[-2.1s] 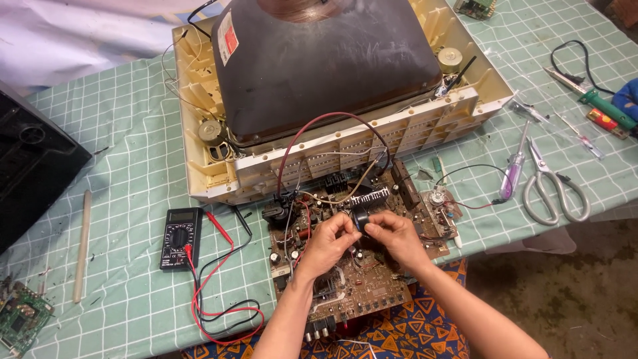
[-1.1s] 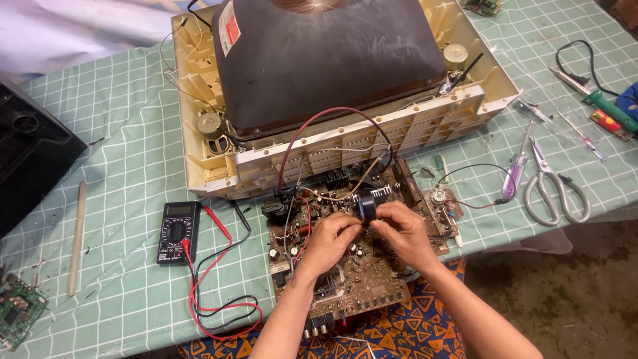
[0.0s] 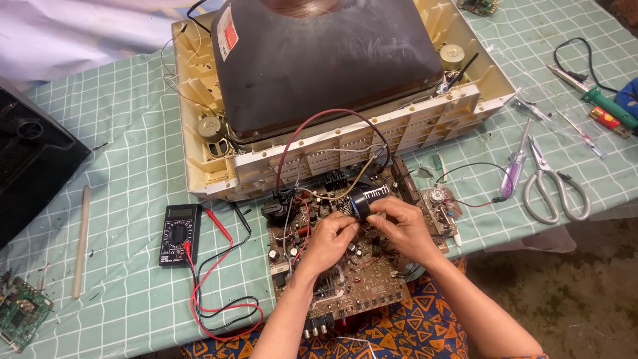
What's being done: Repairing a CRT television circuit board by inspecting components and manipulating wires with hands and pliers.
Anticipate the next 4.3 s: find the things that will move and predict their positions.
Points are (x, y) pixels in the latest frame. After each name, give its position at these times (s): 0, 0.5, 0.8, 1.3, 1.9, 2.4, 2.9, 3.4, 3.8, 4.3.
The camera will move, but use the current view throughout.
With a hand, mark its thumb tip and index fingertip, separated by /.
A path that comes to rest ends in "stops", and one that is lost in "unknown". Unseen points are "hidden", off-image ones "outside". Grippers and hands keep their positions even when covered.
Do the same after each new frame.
black electrical tape roll: (360, 206) (361, 206) (361, 206) (359, 212) (362, 221) (363, 242) (362, 244) (363, 236) stops
right hand: (367, 217)/(365, 211) (366, 216)/(365, 211) (368, 215)/(364, 211) (364, 223)/(363, 217) (365, 233)/(364, 228) (376, 243)/(369, 243) (376, 241)/(373, 246) (365, 244)/(369, 235) (369, 232)/(372, 229) (380, 219)/(377, 229)

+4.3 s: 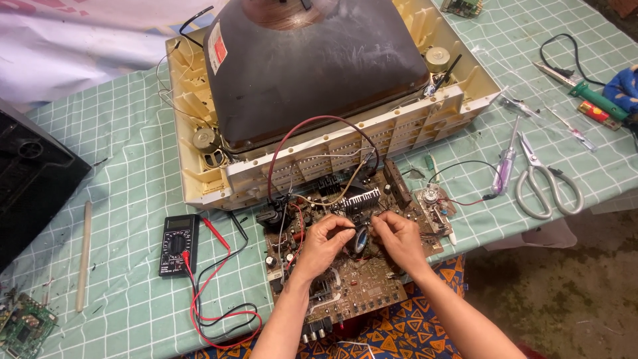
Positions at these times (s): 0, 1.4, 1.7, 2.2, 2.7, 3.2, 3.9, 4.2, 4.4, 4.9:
black electrical tape roll: (361, 239) (357, 245) (355, 247) (360, 244) (357, 249) (356, 249) (346, 260) stops
grey-handled scissors: (541, 177) (541, 177) (541, 177) (541, 177) (535, 174) (587, 187) (513, 245) (438, 274) (419, 265) (431, 259)
thin black wires: hidden (402, 232) (402, 231) (396, 233) (394, 226) (388, 227) (384, 232) stops
left hand: (355, 232)/(355, 229) (350, 229)/(350, 232) (346, 226)/(346, 232) (347, 227)/(350, 232) (348, 229)/(351, 219) (351, 238)/(334, 225) (357, 260)/(341, 248) (355, 263)/(341, 250) (358, 264)/(343, 251) (359, 265)/(347, 255)
right hand: (374, 220)/(371, 231) (360, 239)/(356, 231) (359, 242)/(356, 231) (409, 240)/(408, 230) (539, 200)/(559, 186) (585, 208)/(598, 192) (494, 279)/(492, 223) (442, 303)/(416, 258) (421, 291)/(397, 256) (436, 295)/(404, 241)

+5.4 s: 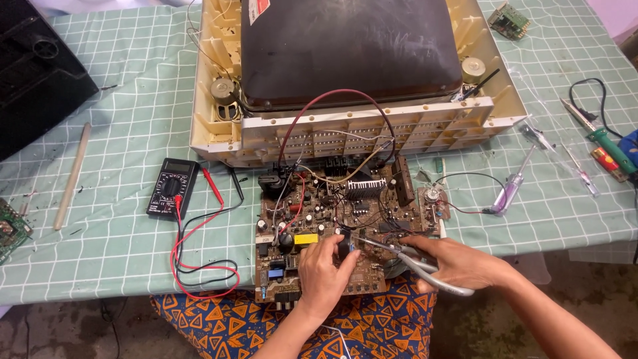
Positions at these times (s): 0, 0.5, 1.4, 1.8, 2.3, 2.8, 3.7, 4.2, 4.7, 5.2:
black electrical tape roll: (345, 245) (344, 245) (345, 248) (346, 249) (346, 249) (346, 252) (344, 258) (351, 267) (352, 270) (335, 280)
grey-handled scissors: (417, 264) (416, 255) (403, 256) (401, 255) (399, 254) (401, 255) (566, 233) (522, 207) (528, 214) (528, 214)
left hand: (356, 253)/(342, 239) (356, 253)/(341, 236) (357, 255)/(342, 239) (358, 256)/(343, 239) (359, 257)/(343, 240) (359, 258)/(344, 242) (350, 273)/(339, 244) (354, 282)/(346, 254) (357, 285)/(341, 254) (347, 293)/(331, 273)
right hand: (411, 289)/(399, 246) (408, 275)/(398, 237) (399, 271)/(386, 238) (395, 264)/(385, 238) (394, 262)/(383, 238) (398, 267)/(387, 236) (549, 241)/(571, 221) (523, 216)/(547, 205) (387, 274)/(388, 256) (353, 275)/(352, 272)

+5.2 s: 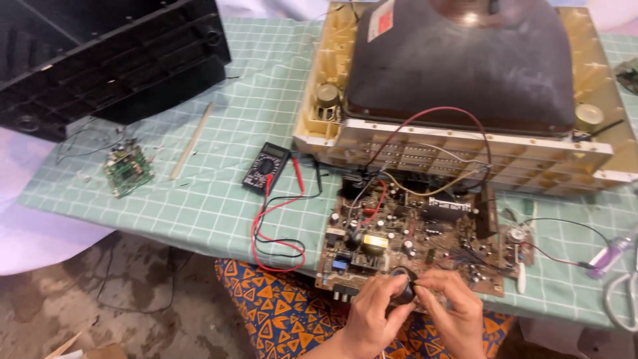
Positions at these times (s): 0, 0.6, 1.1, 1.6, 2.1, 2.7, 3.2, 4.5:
black electrical tape roll: (402, 286) (392, 309) (385, 314) (379, 310) (372, 314) (347, 281) (303, 211) (312, 215)
thin black wires: (469, 259) (469, 259) (469, 259) (469, 259) (469, 259) (469, 259) (469, 259) (432, 228)
left hand: (413, 302)/(403, 277) (404, 329)/(397, 297) (391, 336)/(392, 303) (391, 333)/(395, 303) (376, 325)/(372, 311) (376, 284)/(373, 279) (316, 223)/(307, 197) (428, 228)/(430, 221)
right hand: (419, 288)/(419, 285) (413, 313)/(411, 309) (409, 317)/(408, 315) (401, 313)/(401, 313) (400, 310)/(399, 311) (441, 289)/(447, 281) (446, 284)/(447, 282) (440, 231)/(439, 225)

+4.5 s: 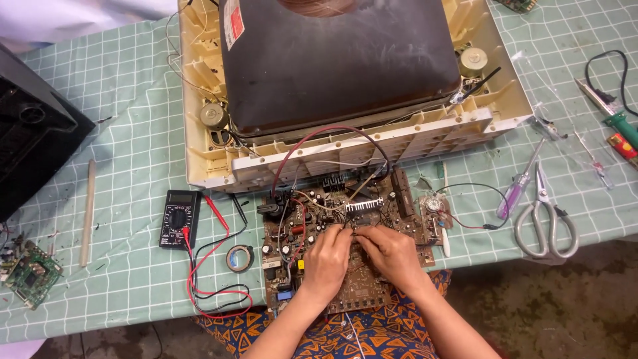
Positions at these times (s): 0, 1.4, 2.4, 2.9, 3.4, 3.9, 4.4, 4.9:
thin black wires: (355, 230) (356, 232) (354, 238) (354, 237) (354, 237) (380, 212) (385, 224) (394, 250)
left hand: (349, 236)/(349, 228) (345, 241)/(348, 230) (351, 248)/(350, 238) (351, 247)/(347, 237) (349, 246)/(347, 240) (345, 249)/(344, 243) (336, 249)/(335, 243) (346, 269)/(341, 259)
right hand: (359, 238)/(357, 232) (356, 238)/(356, 234) (362, 247)/(359, 239) (361, 245)/(361, 239) (359, 249)/(360, 243) (389, 203)/(390, 195) (393, 222)/(385, 221) (402, 259)/(395, 256)

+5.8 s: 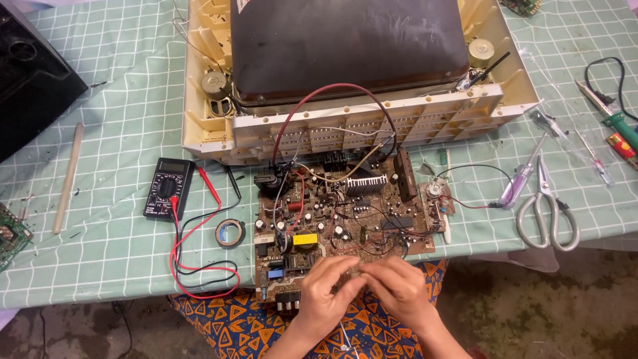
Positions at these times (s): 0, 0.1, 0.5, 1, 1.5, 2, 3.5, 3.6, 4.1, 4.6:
small brown circuit board with motor: (438, 198) (438, 198) (438, 198) (438, 198) (438, 198) (430, 201) (516, 168) (516, 161) (517, 171) (491, 198)
thin black wires: (361, 264) (359, 267) (369, 265) (380, 229) (384, 240) (428, 242) (461, 208) (464, 208) (436, 211) (431, 221)
left hand: (364, 280)/(359, 262) (358, 275)/(358, 270) (353, 276)/(354, 275) (376, 294)/(373, 294) (381, 301)/(380, 297) (361, 285)/(367, 287) (336, 232)/(333, 216) (351, 231)/(351, 216) (371, 214)/(373, 206) (369, 227)/(369, 220)
right hand: (363, 276)/(362, 266) (360, 275)/(361, 269) (374, 271)/(375, 254) (369, 243)/(369, 219) (384, 243)/(385, 244) (450, 240)/(446, 239) (523, 194)/(512, 189) (533, 189)/(514, 193) (525, 201)/(507, 200) (490, 221)/(488, 213)

